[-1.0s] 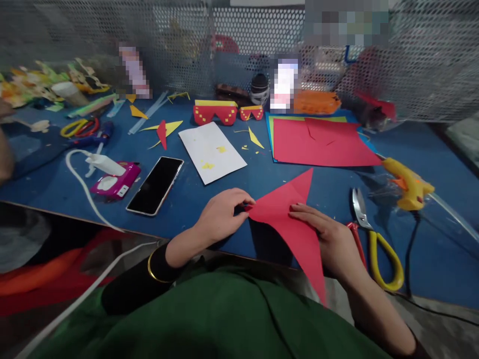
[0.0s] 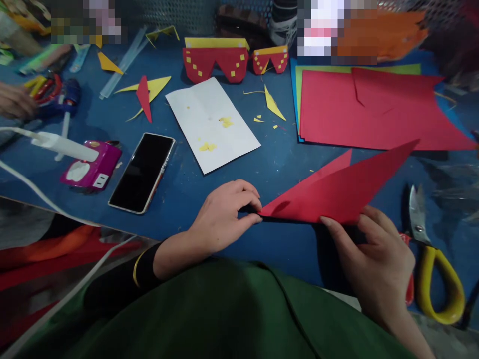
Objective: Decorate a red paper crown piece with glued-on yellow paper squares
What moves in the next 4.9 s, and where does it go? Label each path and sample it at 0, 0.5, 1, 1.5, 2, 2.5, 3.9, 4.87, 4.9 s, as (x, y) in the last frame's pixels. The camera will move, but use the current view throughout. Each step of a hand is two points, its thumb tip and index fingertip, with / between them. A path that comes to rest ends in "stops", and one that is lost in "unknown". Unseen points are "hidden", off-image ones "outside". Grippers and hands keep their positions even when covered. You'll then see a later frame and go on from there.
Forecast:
red triangular paper piece: (333, 194) (332, 193) (334, 191) (337, 189) (324, 198) (324, 201) (325, 203) stops
left hand: (259, 214)/(260, 216) (262, 211)/(260, 216) (263, 208)/(259, 215) (261, 207)/(258, 216) (259, 207)/(257, 216) (259, 206)/(257, 215) (259, 216)/(269, 210) (265, 213)/(259, 219) (265, 213)/(259, 219)
right hand: (326, 217)/(334, 222) (325, 216)/(338, 227) (336, 213)/(342, 224) (338, 210)/(339, 220) (334, 214)/(340, 225) (335, 223)/(342, 235) (330, 228)/(341, 236) stops

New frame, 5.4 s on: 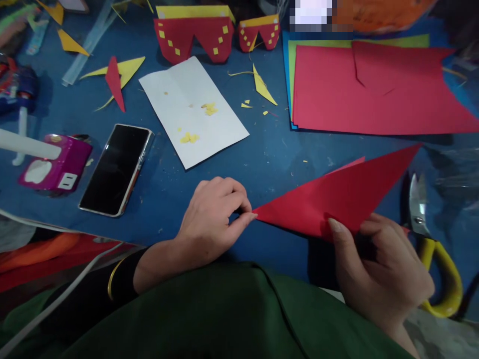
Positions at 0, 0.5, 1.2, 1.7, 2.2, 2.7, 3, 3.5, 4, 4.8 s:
red triangular paper piece: (337, 199) (324, 207) (318, 202) (316, 204) (318, 204) (316, 206) (320, 208) (322, 211) (317, 205) (315, 207)
left hand: (252, 210)/(246, 216) (249, 208)/(243, 214) (246, 205)/(242, 214) (244, 207)/(241, 216) (249, 209)/(269, 200) (255, 231)/(279, 219) (261, 244)/(282, 228) (270, 257)/(284, 229) (270, 256)/(284, 226) (272, 262)/(280, 223)
right hand: (330, 225)/(340, 233) (324, 233)/(331, 243) (322, 225)/(334, 241) (320, 225)/(332, 239) (320, 225)/(332, 239) (322, 222)/(330, 235) (331, 231)/(334, 241) (320, 246)/(326, 231) (281, 259)/(287, 231) (287, 264)/(295, 232)

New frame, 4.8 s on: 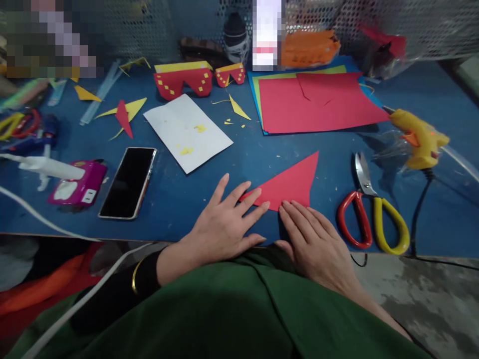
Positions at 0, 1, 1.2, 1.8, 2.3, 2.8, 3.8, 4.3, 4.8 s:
red triangular paper piece: (289, 186) (285, 178) (263, 164) (303, 138) (292, 169) (275, 166) (260, 160) (257, 158) (259, 155)
scissors with red and yellow handles: (369, 199) (369, 199) (369, 199) (369, 199) (369, 199) (369, 199) (359, 197) (366, 204) (374, 207)
left hand: (264, 235)/(267, 205) (280, 196)/(281, 204) (276, 168)/(272, 174) (252, 146)/(252, 154) (298, 146)/(292, 160) (297, 136)/(292, 143) (280, 138)/(274, 137) (277, 137)/(270, 136) (281, 142)/(275, 140)
right hand: (277, 235)/(280, 210) (302, 210)/(290, 200) (291, 202)/(279, 192) (313, 160)/(305, 174) (320, 175)/(313, 183) (315, 162)/(310, 171) (352, 207)/(365, 198) (367, 214)/(377, 194) (357, 228)/(347, 192)

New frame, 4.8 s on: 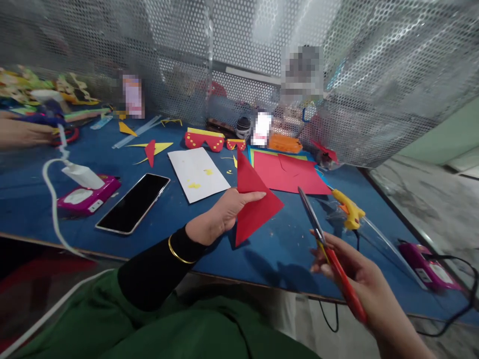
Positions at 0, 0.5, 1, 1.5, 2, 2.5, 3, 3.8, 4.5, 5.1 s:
scissors with red and yellow handles: (325, 247) (315, 248) (314, 248) (314, 250) (314, 250) stops
left hand: (268, 193)/(264, 192) (271, 198)/(267, 196) (274, 202)/(268, 199) stops
right hand: (316, 263)/(310, 237) (305, 265)/(304, 235) (302, 267)/(301, 237) (302, 266)/(301, 237) (302, 267)/(301, 237) (302, 266)/(298, 237) (301, 268)/(301, 237) (300, 266)/(299, 238) (299, 267)/(299, 239) (298, 270)/(301, 240)

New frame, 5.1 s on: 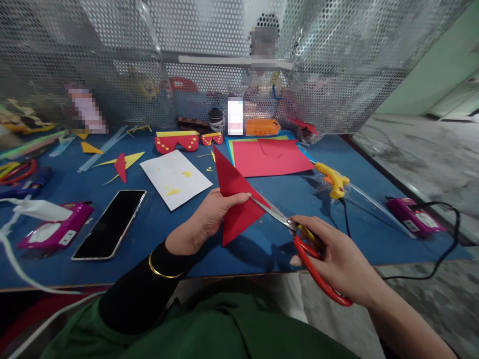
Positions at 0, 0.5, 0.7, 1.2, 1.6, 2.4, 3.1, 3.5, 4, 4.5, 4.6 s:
red triangular paper piece: (237, 199) (237, 199) (237, 200) (237, 201) (237, 202) (240, 209) (239, 204) (240, 206) (244, 208) stops
right hand: (287, 254)/(288, 223) (288, 250)/(287, 223) (288, 251)/(286, 224) (290, 250)/(283, 226) (292, 249)/(285, 227) (289, 250)/(282, 224) (287, 245)/(282, 224) (287, 247)/(283, 222) (279, 239)/(274, 219) stops

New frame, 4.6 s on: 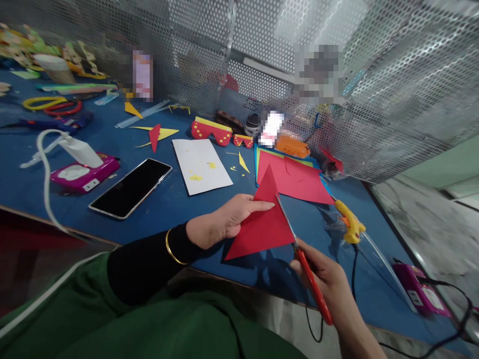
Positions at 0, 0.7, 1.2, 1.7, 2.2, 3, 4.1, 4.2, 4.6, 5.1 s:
red triangular paper piece: (263, 217) (264, 223) (263, 223) (264, 225) (265, 227) (262, 229) (265, 235) (264, 235) (264, 238) (266, 242)
left hand: (278, 203)/(277, 205) (272, 199)/(273, 200) (273, 198)/(273, 201) (273, 200)/(274, 202) (274, 203)/(275, 205) (272, 200)/(274, 202) (276, 208)/(276, 211) (276, 209)/(276, 211) (276, 210)/(277, 212) (277, 213)/(278, 215)
right hand: (288, 260)/(284, 239) (285, 260)/(284, 237) (283, 259)/(281, 236) (286, 260)/(283, 237) (284, 256)/(281, 233) (283, 261)/(281, 236) (281, 250)/(273, 230) stops

